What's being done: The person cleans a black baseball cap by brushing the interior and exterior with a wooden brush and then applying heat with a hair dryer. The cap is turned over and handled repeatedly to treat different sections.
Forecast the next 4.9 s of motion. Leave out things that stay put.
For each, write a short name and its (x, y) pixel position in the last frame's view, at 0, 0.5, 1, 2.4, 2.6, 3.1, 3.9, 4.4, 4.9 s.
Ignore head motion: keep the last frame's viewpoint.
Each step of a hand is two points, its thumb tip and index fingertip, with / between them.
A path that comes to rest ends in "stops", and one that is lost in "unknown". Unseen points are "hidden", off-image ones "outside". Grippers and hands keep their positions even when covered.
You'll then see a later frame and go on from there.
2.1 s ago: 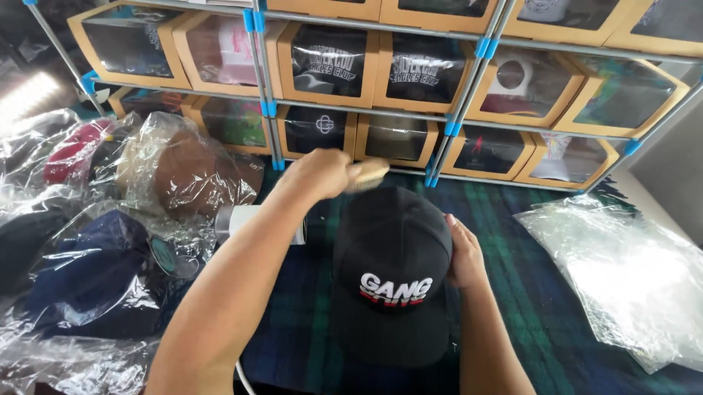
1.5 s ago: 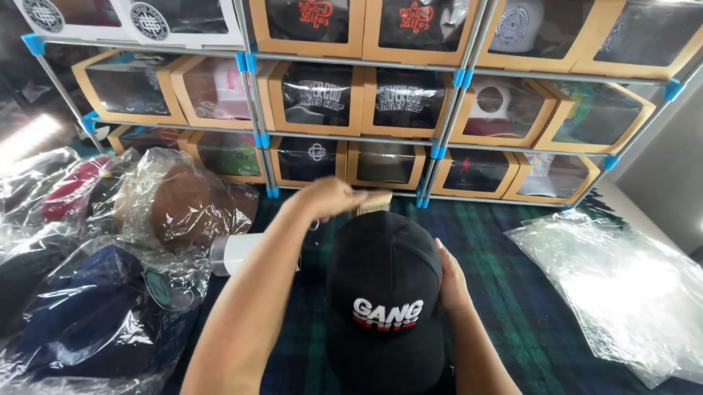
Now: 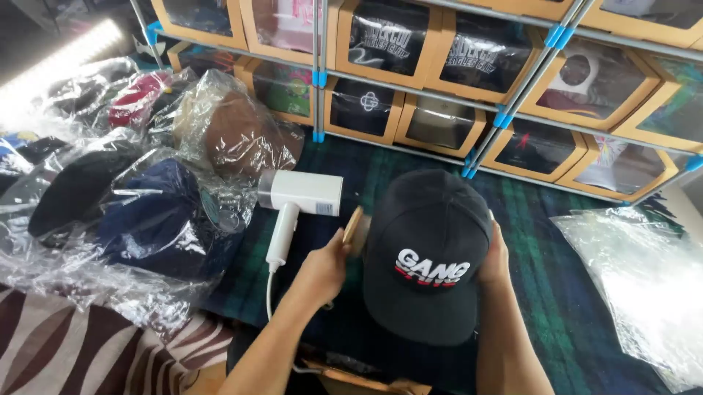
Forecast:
wooden brush: (349, 238) (382, 182) (384, 177) (427, 322) (539, 320) (453, 323) (507, 255) (494, 224) (491, 252)
left hand: (345, 246)/(339, 231) (366, 201)/(363, 172) (389, 191)/(372, 191) (337, 286)/(391, 281) (376, 294)/(381, 279) (378, 297)/(385, 284) (378, 297)/(387, 288) (377, 298)/(383, 286) (424, 319)/(426, 284)
right hand: (481, 232)/(481, 213) (480, 233)/(488, 213) (479, 215)/(474, 209) (453, 353)/(444, 320) (561, 353)/(557, 341) (479, 341)/(477, 329) (510, 261)/(501, 279) (507, 254)/(493, 239) (481, 292)/(492, 274)

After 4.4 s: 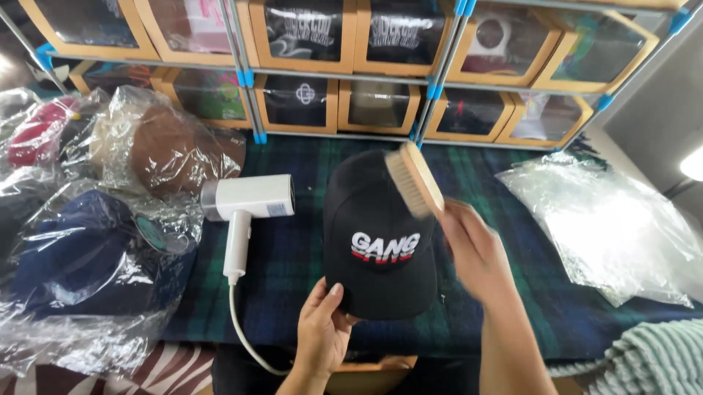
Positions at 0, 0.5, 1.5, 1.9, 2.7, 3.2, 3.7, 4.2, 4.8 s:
wooden brush: (424, 191) (430, 219) (353, 134) (312, 223) (485, 202) (462, 211) (484, 238) stops
white hair dryer: (248, 201) (248, 201) (248, 201) (248, 201) (248, 201) (241, 191) (350, 91) (421, 103) (408, 98)
left hand: (340, 285)/(344, 272) (376, 295)/(375, 262) (342, 139)/(330, 152) (297, 241)/(297, 229) (261, 231)/(246, 220) (247, 212)/(235, 214) (326, 118)/(306, 103) (387, 112)/(383, 105) (373, 109)/(368, 104)
right hand: (448, 217)/(435, 206) (431, 257)/(439, 239) (439, 213)/(436, 197) (442, 212)/(438, 198) (482, 221)/(493, 185) (456, 214)/(467, 188) (427, 165)/(410, 153) (432, 167)/(408, 161) (435, 171)/(409, 162)

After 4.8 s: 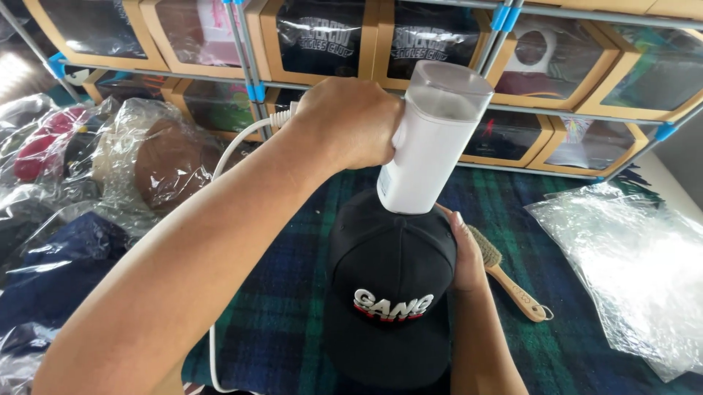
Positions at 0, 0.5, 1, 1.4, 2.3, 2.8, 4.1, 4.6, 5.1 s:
black GANG baseball cap: (392, 289) (393, 288) (395, 287) (394, 287) (416, 263) (416, 262) (397, 279) stops
white hair dryer: (431, 139) (397, 140) (374, 128) (364, 151) (268, 223) (267, 226) (333, 160) (423, 140) (430, 139)
left hand: (390, 149)/(384, 141) (354, 161)/(341, 145) (350, 144)/(340, 133) (332, 180)/(317, 152) (276, 253)/(273, 253) (276, 256)/(271, 258) (319, 192)/(290, 169) (389, 160)/(374, 147) (385, 157)/(381, 137)
right hand: (458, 212)/(429, 196) (458, 209)/(427, 192) (461, 209)/(429, 197) (459, 208)/(424, 202) (481, 203)/(459, 199) (481, 201)/(460, 197) (453, 205)/(426, 194) stops

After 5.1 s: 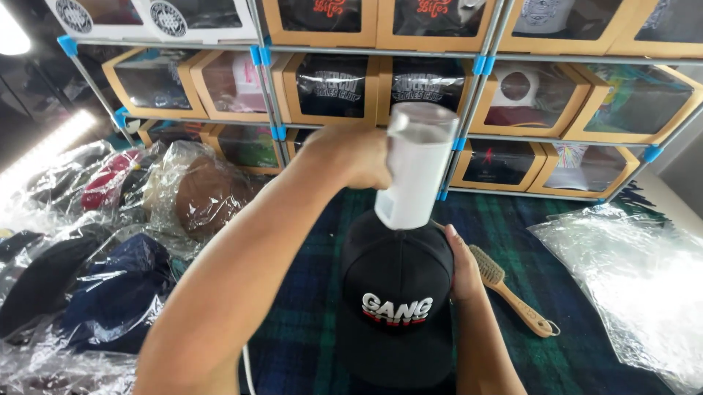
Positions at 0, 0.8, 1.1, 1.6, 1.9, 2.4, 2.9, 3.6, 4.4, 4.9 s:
black GANG baseball cap: (397, 296) (405, 297) (405, 295) (407, 294) (401, 297) (406, 296) (399, 294) (384, 307) (398, 299) (400, 299)
white hair dryer: (414, 167) (316, 206) (290, 260) (284, 257) (339, 187) (389, 160) (279, 248) (565, 247) (430, 165) (428, 159)
left hand: (379, 183)/(377, 168) (308, 231)/(302, 235) (283, 287)/(280, 291) (287, 286)/(273, 296) (322, 220)/(301, 211) (364, 171)/(354, 164) (264, 270)/(257, 275) (507, 356)/(516, 308) (366, 245)/(361, 211) (362, 240)/(362, 213)
right hand: (448, 224)/(423, 220) (457, 228)/(434, 232) (460, 227)/(438, 231) (464, 229)/(441, 231) (457, 229)/(432, 233) (458, 227)/(432, 226) (450, 229)/(431, 222) (518, 306)/(518, 304) (458, 192)/(455, 171) (450, 171)/(456, 159)

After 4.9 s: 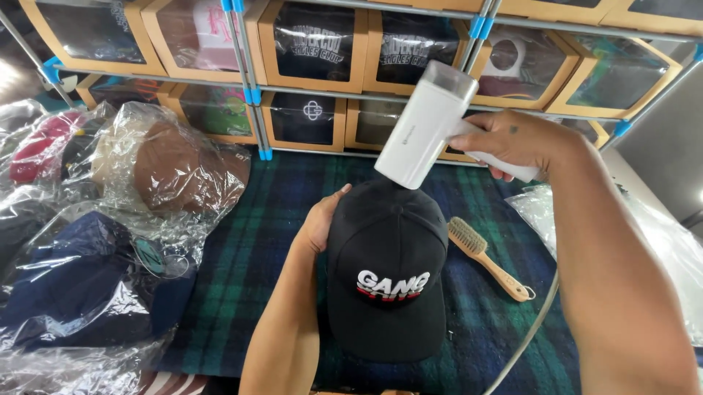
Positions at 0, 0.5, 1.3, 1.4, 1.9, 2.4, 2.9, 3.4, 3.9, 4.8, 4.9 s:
white hair dryer: (427, 126) (502, 208) (508, 213) (519, 243) (505, 249) (473, 157) (504, 189) (453, 179) (477, 158) (457, 208) (445, 193)
left hand: (348, 212)/(348, 184) (352, 216)/(348, 186) (349, 218)/(345, 185) (351, 218)/(345, 186) (342, 215)/(345, 186) (343, 213)/(346, 185) (351, 222)/(346, 189) (351, 214)/(349, 187) (349, 213)/(349, 187) (341, 202)/(347, 186) (330, 194)/(344, 197)
right hand: (453, 139)/(454, 127) (522, 240)/(520, 222) (525, 252)/(520, 251) (522, 282)/(514, 272) (507, 280)/(493, 282) (492, 177)/(488, 186) (522, 225)/(513, 214) (475, 190)/(468, 199) (500, 185)/(521, 157) (469, 277)/(484, 231) (464, 255)/(468, 216)

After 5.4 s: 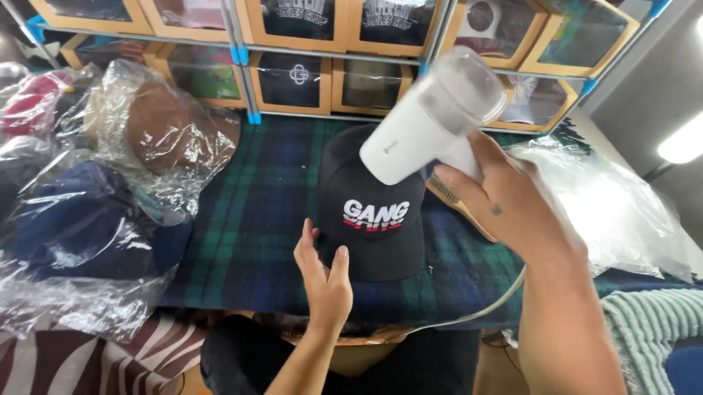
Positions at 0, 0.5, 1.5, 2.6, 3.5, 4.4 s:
white hair dryer: (434, 118) (459, 175) (327, 254) (371, 115) (308, 166) (271, 156)
left hand: (340, 250)/(309, 223) (339, 254)/(314, 227) (345, 315)/(340, 283) (362, 143)/(335, 144) (311, 214)/(277, 216) (268, 187)/(275, 201)
right hand: (442, 169)/(448, 133) (437, 229)/(468, 217) (352, 357)/(360, 301) (409, 241)/(416, 217) (419, 229)/(426, 208) (405, 155)/(400, 146)

